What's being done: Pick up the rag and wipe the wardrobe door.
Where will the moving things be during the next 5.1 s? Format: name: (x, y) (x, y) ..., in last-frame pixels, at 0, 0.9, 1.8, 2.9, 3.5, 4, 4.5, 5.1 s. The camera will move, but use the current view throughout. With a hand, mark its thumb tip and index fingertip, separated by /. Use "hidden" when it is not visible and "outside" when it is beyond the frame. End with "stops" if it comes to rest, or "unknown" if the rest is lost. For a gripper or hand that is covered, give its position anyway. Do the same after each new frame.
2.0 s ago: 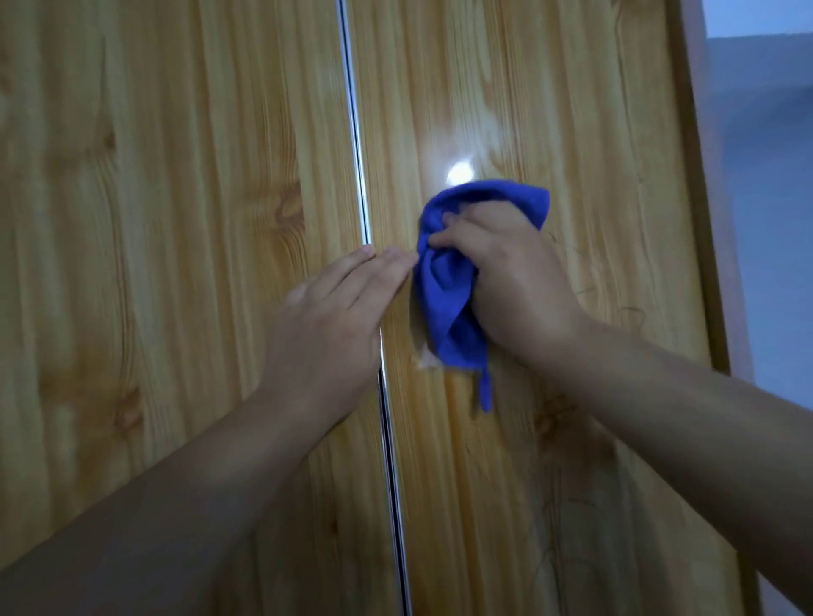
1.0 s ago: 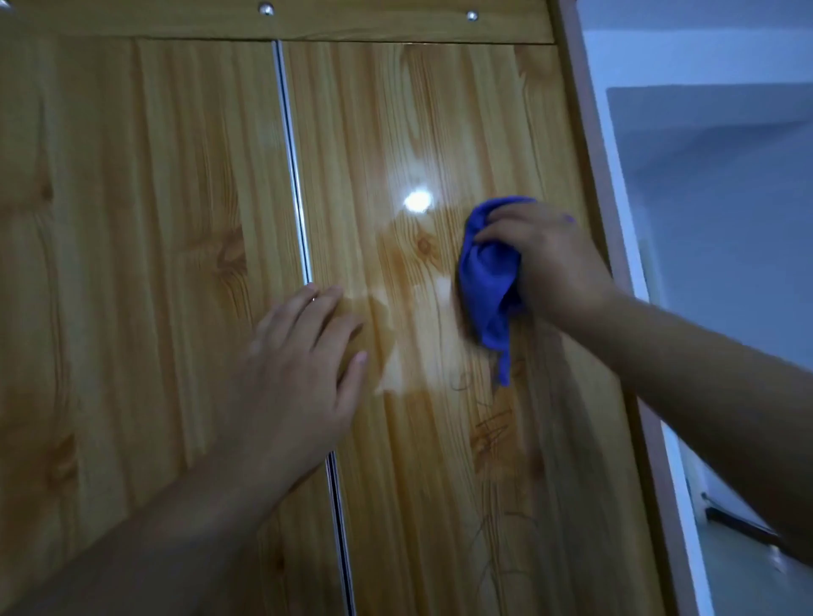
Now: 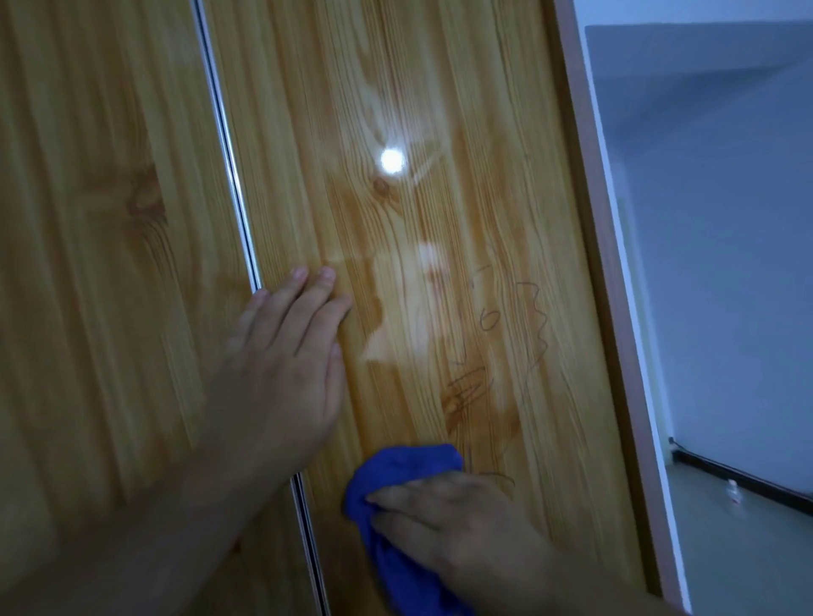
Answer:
blue rag: (400, 514) (437, 432) (531, 283) (547, 273) (436, 606) (518, 332) (512, 454) (482, 600)
left hand: (332, 342)/(337, 295) (330, 342)/(332, 293) (378, 387)/(391, 344) (379, 385)/(391, 354) unknown
right hand: (395, 511)/(377, 512) (438, 433)/(412, 410) (539, 275)/(515, 246) (554, 257)/(535, 238) outside (521, 328)/(501, 303) (512, 461)/(497, 428) (488, 610)/(473, 589)

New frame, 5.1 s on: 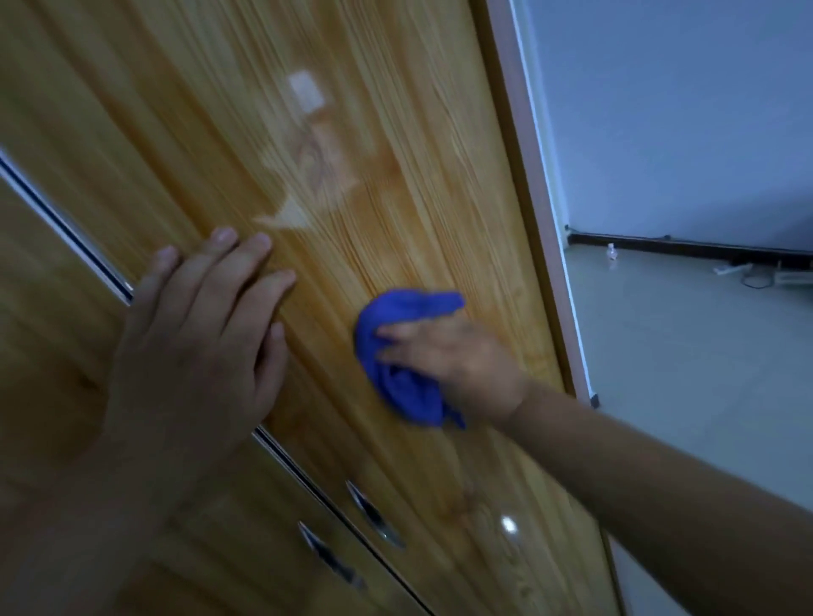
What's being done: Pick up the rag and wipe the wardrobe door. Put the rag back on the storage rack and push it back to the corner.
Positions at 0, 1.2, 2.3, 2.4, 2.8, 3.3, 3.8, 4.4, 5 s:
blue rag: (400, 353) (471, 364) outside outside outside outside outside outside outside
left hand: (269, 316)/(271, 265) (278, 324)/(273, 270) outside outside outside outside outside outside outside
right hand: (408, 359)/(390, 348) (479, 367)/(459, 338) outside outside outside outside outside outside outside

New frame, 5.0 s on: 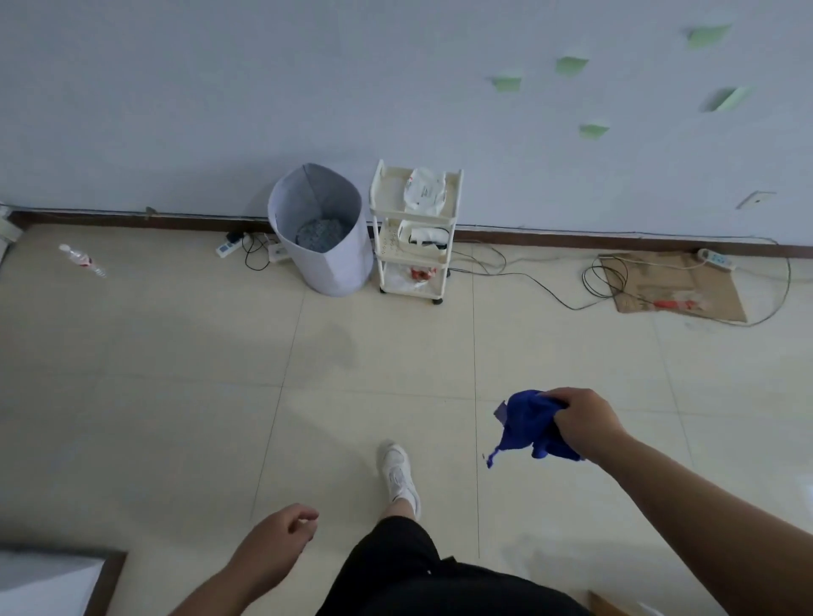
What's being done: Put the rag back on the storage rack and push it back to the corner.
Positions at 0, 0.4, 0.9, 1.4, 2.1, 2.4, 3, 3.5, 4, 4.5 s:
blue rag: (531, 425) (550, 387) (508, 243) (426, 167) (390, 183) (390, 183) (390, 183) (388, 154) (381, 176) (383, 268)
white tiered storage rack: (414, 226) (414, 226) (414, 226) (414, 226) (414, 226) (414, 226) (421, 231) (424, 208) (406, 217) (388, 279)
left hand: (314, 529)/(320, 525) (335, 306)/(343, 307) (341, 245)/(348, 246) (310, 215)/(315, 214) (347, 190)/(353, 190) (367, 166)/(368, 173) (377, 172)/(380, 177) (370, 147)/(374, 152) (363, 173)/(369, 175) (375, 278)/(378, 275)
right hand: (558, 430)/(539, 428) (577, 380)/(552, 374) (522, 226)/(508, 233) (438, 148)/(424, 149) (410, 174)/(409, 176) (462, 164)/(462, 170) (459, 172)/(456, 181) (460, 124)/(459, 133) (425, 118)/(433, 126) (371, 183)/(381, 188)

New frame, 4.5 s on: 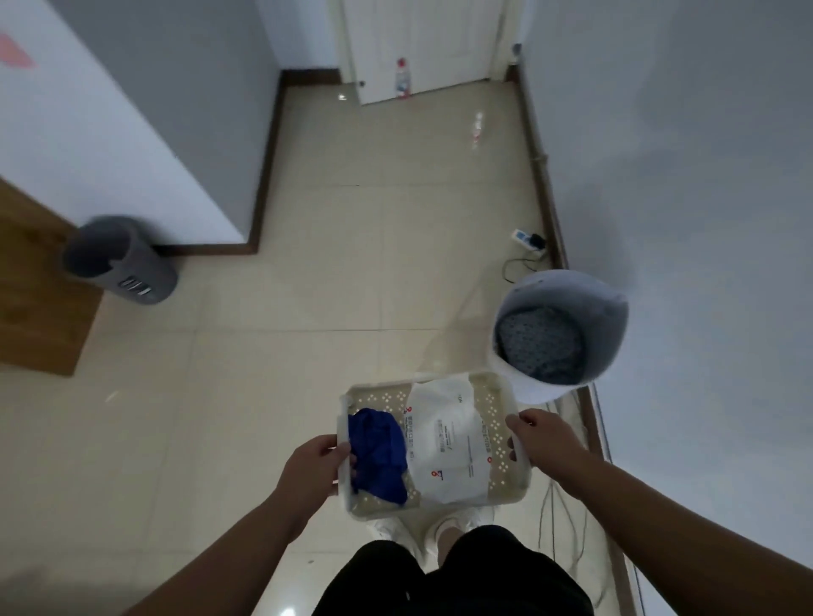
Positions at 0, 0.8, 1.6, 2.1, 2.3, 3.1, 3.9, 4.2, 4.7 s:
blue rag: (377, 453) (187, 529) outside outside outside outside outside outside outside
white tiered storage rack: (434, 446) (275, 461) (89, 491) outside outside outside outside outside outside
left hand: (343, 448)/(354, 450) (140, 563)/(153, 554) outside outside outside outside outside outside outside
right hand: (509, 420)/(506, 437) (257, 387)/(281, 398) outside outside outside outside outside outside outside

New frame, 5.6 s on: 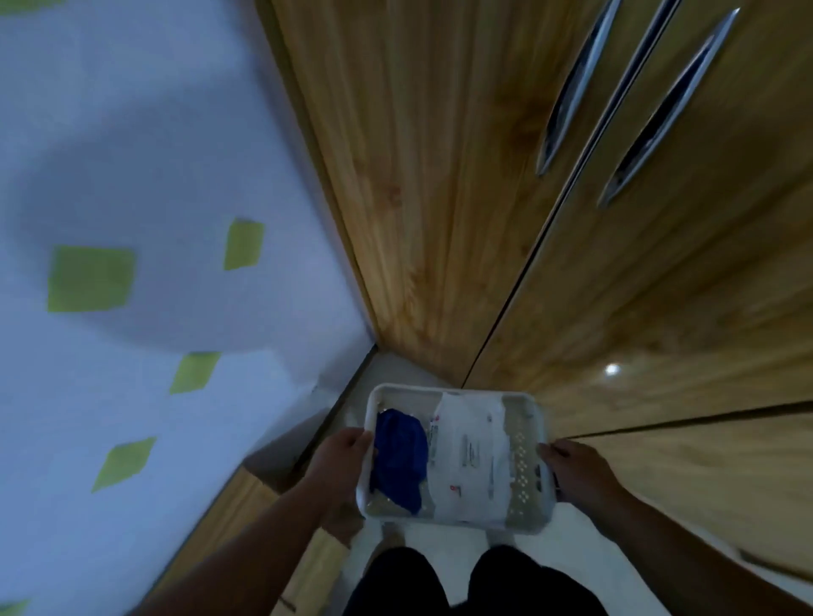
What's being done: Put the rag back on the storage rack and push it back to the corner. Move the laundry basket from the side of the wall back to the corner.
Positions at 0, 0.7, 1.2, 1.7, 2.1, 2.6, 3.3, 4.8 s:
blue rag: (400, 457) (412, 367) (423, 366) (426, 371) (426, 371) hidden hidden hidden
white tiered storage rack: (456, 458) (444, 409) (452, 407) (441, 390) (441, 390) (441, 390) hidden hidden
left hand: (366, 432)/(379, 444) (395, 346)/(396, 352) (408, 345)/(411, 352) (418, 360)/(418, 364) (439, 419)/(442, 431) (624, 552)/(616, 561) outside outside
right hand: (538, 446)/(537, 468) (508, 419)/(504, 420) (509, 422)/(505, 417) (537, 446)/(536, 449) outside outside outside unknown

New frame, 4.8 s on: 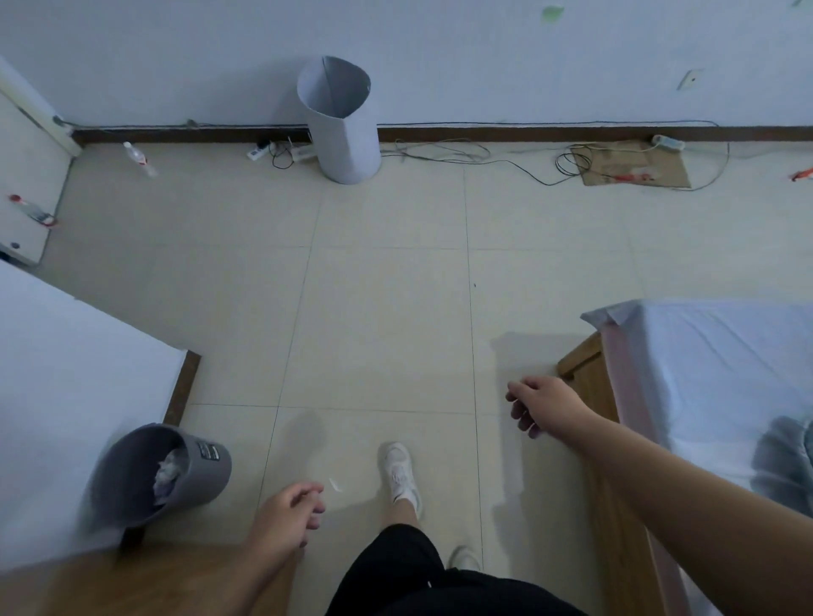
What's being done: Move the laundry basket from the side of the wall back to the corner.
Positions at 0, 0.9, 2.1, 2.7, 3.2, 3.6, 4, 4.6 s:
gray felt laundry basket: (340, 119) (340, 119) (340, 119) (340, 119) (340, 119) (341, 123) (341, 116) (318, 62)
left hand: (311, 496)/(322, 494) (313, 229)/(320, 231) (289, 54)/(296, 54) (263, 42)/(269, 45) (288, 57)/(292, 63) (307, 89)/(306, 95) (302, 81)/(301, 89) (256, 24)/(261, 32)
right hand: (514, 388)/(512, 407) (471, 198)/(472, 211) (410, 63)/(411, 69) (349, 9)/(349, 15) (367, 52)/(365, 56) (363, 82)/(364, 86) (364, 75)/(362, 76) outside

